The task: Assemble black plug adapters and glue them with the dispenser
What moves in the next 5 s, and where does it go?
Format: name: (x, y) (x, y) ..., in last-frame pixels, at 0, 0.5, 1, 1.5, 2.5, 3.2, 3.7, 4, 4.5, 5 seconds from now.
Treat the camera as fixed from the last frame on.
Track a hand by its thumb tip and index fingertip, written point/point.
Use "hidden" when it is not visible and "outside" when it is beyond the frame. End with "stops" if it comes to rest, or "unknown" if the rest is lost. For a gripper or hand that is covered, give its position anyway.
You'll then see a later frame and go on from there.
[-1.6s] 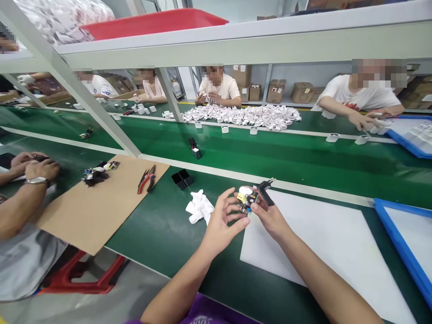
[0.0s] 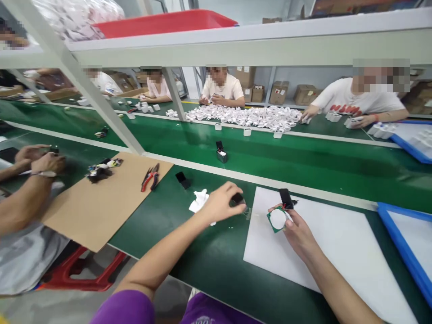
green circuit board with wired plug cap: (279, 216) (277, 217) (284, 224) (279, 227) (275, 220) (277, 217) (277, 220) (277, 222) (280, 232) (275, 234)
black adapter housing shell: (236, 200) (260, 217) (266, 226) (265, 232) (263, 224) (266, 220) (266, 221) (265, 224) (264, 235) (262, 237)
black plug adapter with open cap: (221, 153) (221, 153) (221, 153) (221, 153) (221, 153) (267, 160) (233, 186) stops
left hand: (243, 205)/(242, 194) (265, 233)/(263, 202) (270, 239)/(274, 210) (273, 247)/(274, 217) (271, 243)/(272, 212) (271, 170)/(260, 146) (248, 214)/(243, 177) (269, 239)/(271, 210) (270, 253)/(268, 218) (271, 255)/(270, 220)
right hand: (286, 220)/(275, 209) (282, 215)/(273, 210) (282, 240)/(286, 216) (275, 247)/(280, 218) (267, 227)/(275, 213) (270, 224)/(274, 212) (269, 226)/(275, 212) (269, 228)/(276, 214) (276, 249)/(280, 222) (271, 252)/(274, 223)

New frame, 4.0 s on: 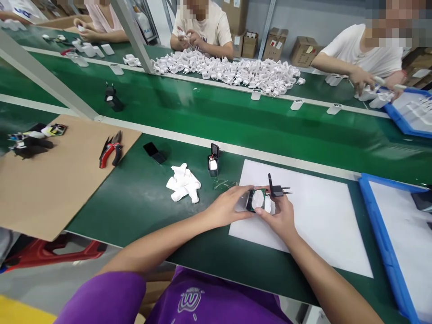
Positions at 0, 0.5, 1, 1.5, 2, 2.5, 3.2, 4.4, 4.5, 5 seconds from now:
green circuit board with wired plug cap: (263, 199) (270, 217) (264, 218) (262, 218) (261, 216) (262, 217) (261, 218) (261, 220) stops
black adapter housing shell: (250, 201) (249, 214) (247, 216) (246, 215) (245, 216) (245, 215) (245, 216) stops
left hand: (254, 216)/(257, 186) (255, 233)/(255, 197) (256, 236)/(257, 200) (255, 235)/(257, 200) (257, 237)/(256, 201) (256, 237)/(257, 201) (256, 236)/(259, 201) stops
right hand: (254, 207)/(262, 190) (264, 238)/(270, 205) (258, 240)/(263, 205) (255, 241)/(262, 204) (253, 238)/(261, 205) (253, 236)/(261, 205) (252, 234)/(260, 214) (250, 240)/(261, 206) stops

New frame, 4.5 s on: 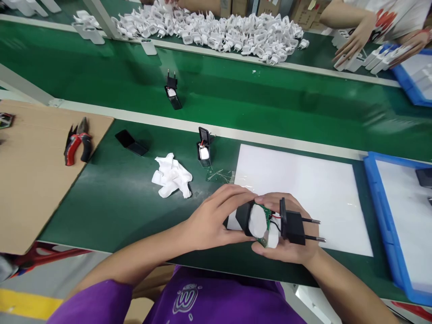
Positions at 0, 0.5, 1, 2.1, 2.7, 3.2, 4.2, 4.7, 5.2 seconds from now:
green circuit board with wired plug cap: (264, 222) (266, 224) (266, 223) (254, 201) (249, 189) (230, 164) (205, 144) (239, 182) (251, 184)
black adapter housing shell: (244, 218) (245, 219) (246, 217) (242, 204) (246, 199) (216, 168) (204, 164) (238, 191) (248, 191)
black plug adapter with open cap: (173, 93) (173, 93) (173, 93) (173, 93) (173, 93) (173, 93) (264, 126) (284, 185) (286, 181)
left hand: (258, 240)/(261, 200) (258, 240)/(262, 200) (258, 239)/(263, 200) (255, 224)/(255, 189) (249, 211)/(247, 184) (200, 154)/(227, 163) (182, 160)/(209, 151) (243, 204)/(236, 176) (253, 198)/(259, 164)
right hand: (251, 244)/(262, 206) (251, 244)/(265, 208) (252, 240)/(262, 207) (248, 210)/(247, 186) (261, 196)/(251, 177) (266, 165)/(268, 151) (261, 126)/(264, 126) (278, 194)/(284, 170) outside

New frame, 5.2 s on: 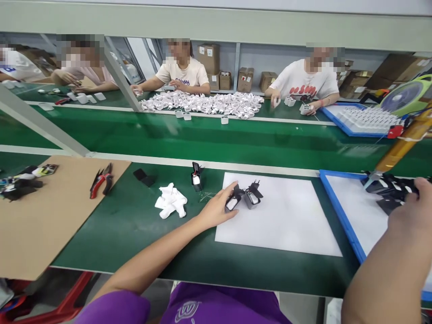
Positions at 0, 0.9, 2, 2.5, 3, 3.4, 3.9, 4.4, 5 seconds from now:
green circuit board with wired plug cap: (233, 201) (261, 214) (273, 210) (286, 213) (246, 214) (234, 217) (235, 221) (233, 220) (214, 180)
black adapter housing shell: (231, 206) (259, 219) (271, 216) (286, 218) (246, 219) (233, 222) (235, 226) (232, 225) (215, 184)
gold glue dispenser: (400, 150) (355, 128) (356, 130) (361, 127) (351, 132) (350, 135) (342, 138) (333, 145) (336, 140)
left hand: (235, 212)/(237, 185) (263, 224)/(258, 209) (275, 221)/(270, 205) (291, 222)/(279, 207) (251, 224)/(246, 212) (241, 227)/(241, 216) (238, 214)/(240, 216) (237, 233)/(235, 216) (209, 182)/(203, 170)
right hand: (407, 175)/(425, 169) (348, 145)/(302, 148) (344, 144)/(303, 147) (347, 146)/(312, 165) (359, 142)/(312, 143) (349, 144)/(310, 147) (355, 140)/(309, 143) (345, 136)/(308, 143) (341, 140)/(308, 143)

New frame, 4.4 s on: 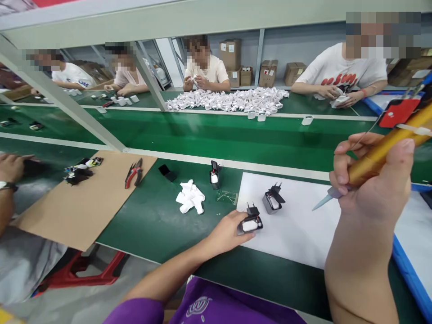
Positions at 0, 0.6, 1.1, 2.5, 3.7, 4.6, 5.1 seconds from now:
green circuit board with wired plug cap: (250, 222) (231, 177) stops
black adapter housing shell: (249, 228) (231, 183) stops
black plug adapter with open cap: (215, 176) (210, 173) (214, 200) (308, 229) (334, 230) (250, 197) (249, 187)
gold glue dispenser: (391, 147) (399, 141) (403, 138) outside outside (431, 120) (429, 120)
left hand: (254, 236)/(252, 218) (226, 181)/(221, 168) (216, 206)/(221, 188) (289, 231)/(283, 213) (312, 231)/(298, 212) (251, 203)/(246, 192) (270, 207)/(259, 180)
right hand: (420, 136)/(352, 143) (410, 141)/(352, 144) (399, 141)/(350, 144) (413, 152)/(346, 163) (408, 149)/(345, 151) (411, 140)/(348, 140) (407, 138)/(350, 140)

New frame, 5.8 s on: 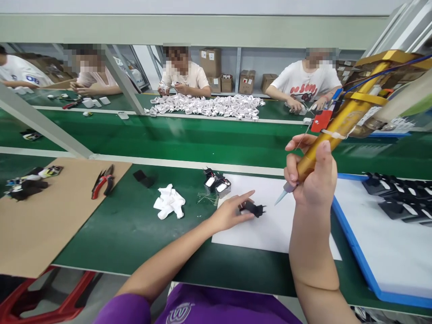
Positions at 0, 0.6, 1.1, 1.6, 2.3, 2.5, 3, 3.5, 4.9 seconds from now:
black plug adapter with open cap: (252, 209) (251, 212) (247, 211) (252, 211) (260, 212) (261, 212) (279, 214) (255, 207) (230, 196)
gold glue dispenser: (339, 127) (337, 128) (334, 129) (337, 132) (341, 136) (340, 134) (345, 133) (341, 126) (354, 180)
left hand: (253, 214)/(255, 192) (251, 212)/(251, 195) (248, 207)/(250, 200) (256, 222)/(252, 208) (266, 223)/(260, 209) (266, 222)/(262, 207) (285, 224)/(273, 211) (257, 217)/(253, 204) (218, 191)/(208, 175)
right hand: (325, 139)/(297, 143) (325, 137)/(298, 142) (324, 139)/(297, 143) (322, 142)/(291, 143) (322, 147)/(295, 160) (323, 147)/(293, 151) (322, 148)/(298, 165) (324, 142)/(297, 144) (225, 208)/(236, 190)

